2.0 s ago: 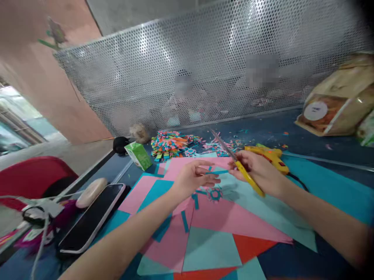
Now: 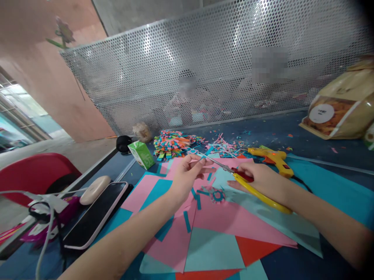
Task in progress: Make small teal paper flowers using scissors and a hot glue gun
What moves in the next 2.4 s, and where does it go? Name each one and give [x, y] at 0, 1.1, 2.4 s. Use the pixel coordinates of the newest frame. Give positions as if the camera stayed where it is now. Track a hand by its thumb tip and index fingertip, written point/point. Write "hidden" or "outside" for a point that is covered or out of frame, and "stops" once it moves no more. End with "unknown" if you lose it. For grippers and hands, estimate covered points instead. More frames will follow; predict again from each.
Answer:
small teal paper strip: [203, 158] [193, 161] [201, 160]
left hand: [207, 159]/[202, 163] [196, 163]/[191, 164] [202, 167]/[204, 170]

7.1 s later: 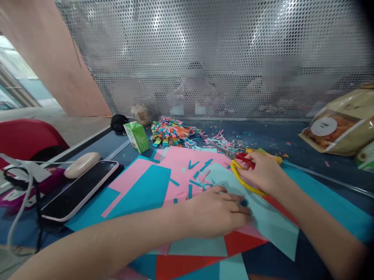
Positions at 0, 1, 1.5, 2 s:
scissors with red and yellow handles: [240, 163] [231, 168] [230, 166] [220, 156]
small teal paper strip: [244, 204] [244, 221] hidden hidden
left hand: [241, 224]/[250, 221] [237, 245]/[249, 238] unknown
right hand: [238, 167]/[244, 165] [234, 173]/[238, 167] [232, 173]/[237, 172] [215, 188]/[209, 172]

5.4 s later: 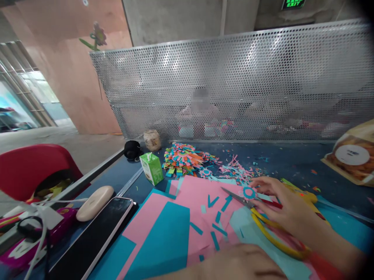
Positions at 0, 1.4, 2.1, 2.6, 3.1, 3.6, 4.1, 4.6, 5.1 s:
yellow hot glue gun: [301, 194] [301, 194] [301, 194] [294, 193] [290, 182] [285, 169] [257, 181] stops
small teal and pink paper flower: [249, 192] [247, 213] [239, 212] stops
small teal paper strip: hidden [224, 203] [220, 199] [222, 196] [221, 198] [222, 199] [218, 196] stops
left hand: outside [229, 204]/[219, 201] [222, 201]/[216, 195] [222, 199]/[217, 193] [222, 202]/[214, 196] [222, 200]/[214, 196] [218, 197]/[210, 194] stops
right hand: [253, 200]/[253, 184] [246, 218]/[245, 216] [249, 209]/[241, 203] [282, 188]/[304, 198] unknown

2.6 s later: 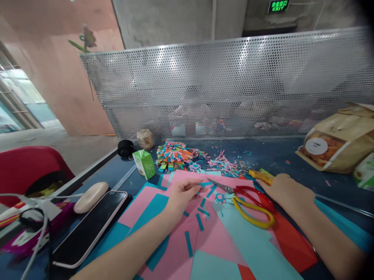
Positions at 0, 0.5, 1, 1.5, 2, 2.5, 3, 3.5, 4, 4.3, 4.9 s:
yellow hot glue gun: [268, 180] [263, 170] [258, 159] [233, 169] [233, 170] [233, 170] [233, 169] [233, 169] [232, 170] [232, 169] [238, 166]

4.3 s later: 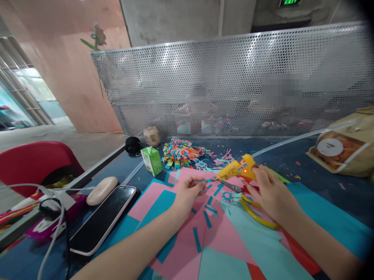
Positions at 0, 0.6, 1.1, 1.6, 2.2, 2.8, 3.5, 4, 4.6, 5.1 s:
yellow hot glue gun: [241, 168] [247, 165] [296, 160] [277, 177] [285, 185] stops
small teal and pink paper flower: [227, 197] [227, 197] [227, 197] [227, 197] [229, 195] [227, 195] [230, 195] [233, 195] stops
small teal paper strip: [209, 180] [210, 180] [211, 181] [210, 179] [211, 182] [212, 183] [212, 184] [221, 191] [224, 194] [225, 196]
left hand: [209, 183]/[203, 181] [209, 182]/[203, 181] [211, 183]/[205, 181] [208, 182]/[204, 180] [210, 182]/[206, 181] [211, 183]/[211, 182] [211, 184]/[210, 180] [220, 191]/[218, 187] [222, 194]/[220, 190] [222, 193]/[219, 194]
right hand: [246, 181]/[248, 173] [250, 178]/[254, 171] [279, 169]/[306, 152] [262, 173]/[271, 168] [230, 198]/[229, 191] [232, 198]/[225, 189] [232, 195]/[234, 194] [235, 196]/[237, 193] stops

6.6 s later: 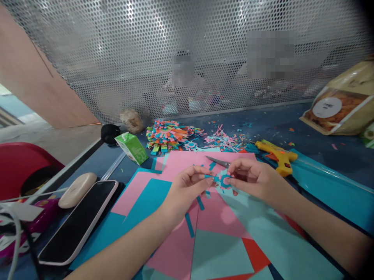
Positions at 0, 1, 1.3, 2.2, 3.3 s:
left hand: [216, 179]/[211, 174] [215, 177]/[214, 173] [216, 177]/[215, 174] [220, 186]/[217, 175] [225, 196]/[216, 183]
right hand: [224, 182]/[229, 176] [224, 183]/[228, 176] [224, 183]/[228, 176] [229, 191]/[226, 196] [227, 192]/[226, 195]

